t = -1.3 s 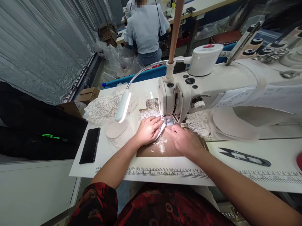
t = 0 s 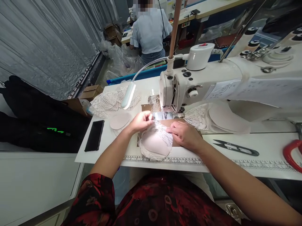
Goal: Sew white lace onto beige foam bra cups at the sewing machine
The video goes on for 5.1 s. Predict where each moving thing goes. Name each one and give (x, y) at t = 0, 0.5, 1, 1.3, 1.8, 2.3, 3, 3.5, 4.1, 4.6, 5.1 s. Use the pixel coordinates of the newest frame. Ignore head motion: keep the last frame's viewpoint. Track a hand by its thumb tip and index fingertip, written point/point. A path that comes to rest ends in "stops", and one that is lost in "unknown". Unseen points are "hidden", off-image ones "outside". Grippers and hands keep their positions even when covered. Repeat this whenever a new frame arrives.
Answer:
beige foam bra cup with white lace: (156, 141) (160, 141) (160, 137) (157, 133) (154, 130) (154, 131) (153, 131) (153, 131) (153, 129) (153, 120) (151, 117)
left hand: (154, 122)/(148, 121) (166, 136)/(168, 131) (162, 130)/(166, 121) (158, 128)/(165, 120) (160, 129)/(158, 132) (159, 134)/(164, 133) (160, 137)/(168, 134) (160, 136)/(167, 130) (158, 133)/(166, 127) (157, 124)/(164, 118) (159, 122)/(165, 120)
right hand: (171, 132)/(166, 132) (176, 129)/(168, 126) (175, 127)/(168, 125) (173, 127)/(168, 126) (177, 126)/(170, 126) (173, 137)/(170, 137) (177, 136)/(171, 137) (176, 135)/(170, 135) (175, 134)/(169, 133) (173, 126)/(167, 125) (174, 125)/(166, 121)

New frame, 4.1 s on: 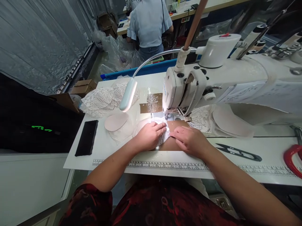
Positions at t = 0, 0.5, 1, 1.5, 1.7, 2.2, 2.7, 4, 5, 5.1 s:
beige foam bra cup with white lace: (152, 131) (153, 121) (151, 117) (151, 116) (151, 116) (152, 120) (154, 131) (154, 123) (153, 119) (153, 119)
left hand: (159, 136)/(167, 129) (157, 125)/(165, 119) (159, 124)/(165, 121) (159, 122)/(165, 118) (159, 122)/(165, 118) (158, 123)/(161, 118) (163, 128)/(164, 124) stops
right hand: (176, 137)/(170, 136) (175, 129)/(168, 126) (176, 128)/(167, 122) (176, 127)/(166, 123) (176, 127)/(166, 122) (176, 127)/(167, 122) (176, 126)/(168, 123) stops

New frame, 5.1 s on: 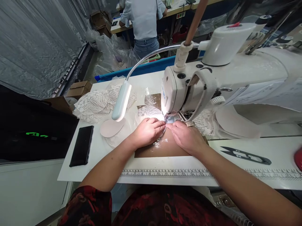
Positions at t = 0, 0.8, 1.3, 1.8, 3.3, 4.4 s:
beige foam bra cup with white lace: (151, 122) (153, 123) (152, 122) (152, 122) (138, 112) (138, 112)
beige foam bra cup with white lace: (112, 129) (112, 129) (112, 129) (112, 129) (103, 132) (168, 147)
left hand: (163, 132)/(166, 127) (164, 131)/(166, 123) (165, 131)/(165, 130) (164, 133)/(166, 131) (133, 124)/(126, 111) (159, 142)/(157, 130)

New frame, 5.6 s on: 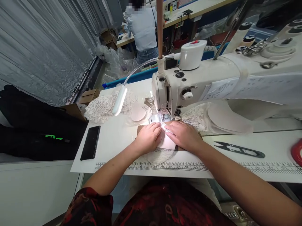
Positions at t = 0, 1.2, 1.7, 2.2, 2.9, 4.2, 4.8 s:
beige foam bra cup with white lace: (161, 142) (152, 132) (152, 132) (150, 130) (151, 128) (150, 122) (149, 121)
left hand: (162, 135)/(164, 130) (160, 133)/(163, 127) (160, 133)/(163, 128) (159, 129)/(161, 123) (158, 129)/(164, 124) (158, 128)/(161, 121) (156, 126)/(155, 129)
right hand: (168, 131)/(167, 131) (172, 125)/(167, 124) (171, 129)/(165, 130) (172, 127)/(166, 126) stops

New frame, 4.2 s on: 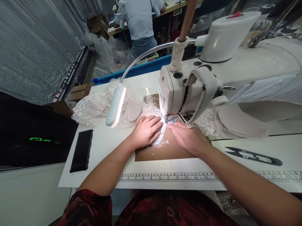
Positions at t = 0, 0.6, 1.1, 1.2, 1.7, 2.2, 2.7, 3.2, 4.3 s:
beige foam bra cup with white lace: (151, 126) (151, 125) (151, 126) (151, 126) (151, 125) (151, 125) (151, 125) (151, 125) (149, 118)
left hand: (161, 132)/(163, 124) (159, 131)/(157, 133) (162, 139)/(165, 130) (162, 138)/(165, 129) (159, 136)/(165, 131) (160, 138)/(166, 134) (160, 139)/(166, 135) (162, 134)/(166, 127) (158, 127)/(164, 121)
right hand: (176, 130)/(169, 127) (175, 131)/(168, 129) (177, 133)/(168, 131) (177, 133)/(168, 130) (178, 137)/(167, 134) (176, 140)/(168, 140) (177, 139)/(168, 137) (175, 139)/(168, 138) (178, 131)/(167, 127)

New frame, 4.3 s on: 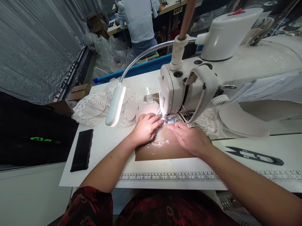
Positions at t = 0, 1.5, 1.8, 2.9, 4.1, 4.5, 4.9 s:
beige foam bra cup with white lace: (149, 117) (151, 129) (151, 128) (144, 121) (153, 153) (154, 161) (154, 165)
black thread snips: (254, 156) (254, 156) (254, 156) (254, 156) (249, 159) (182, 150) (166, 146)
left hand: (158, 127)/(164, 121) (163, 135)/(166, 126) (160, 132)/(166, 126) (158, 125)/(158, 116) (152, 139)/(150, 138) (157, 146)/(159, 143) (157, 149)/(161, 148)
right hand: (178, 131)/(168, 127) (178, 137)/(170, 134) (177, 138)/(169, 136) (172, 132)/(165, 127) (246, 161)/(228, 148) (178, 150)/(167, 139) (161, 146)/(159, 144)

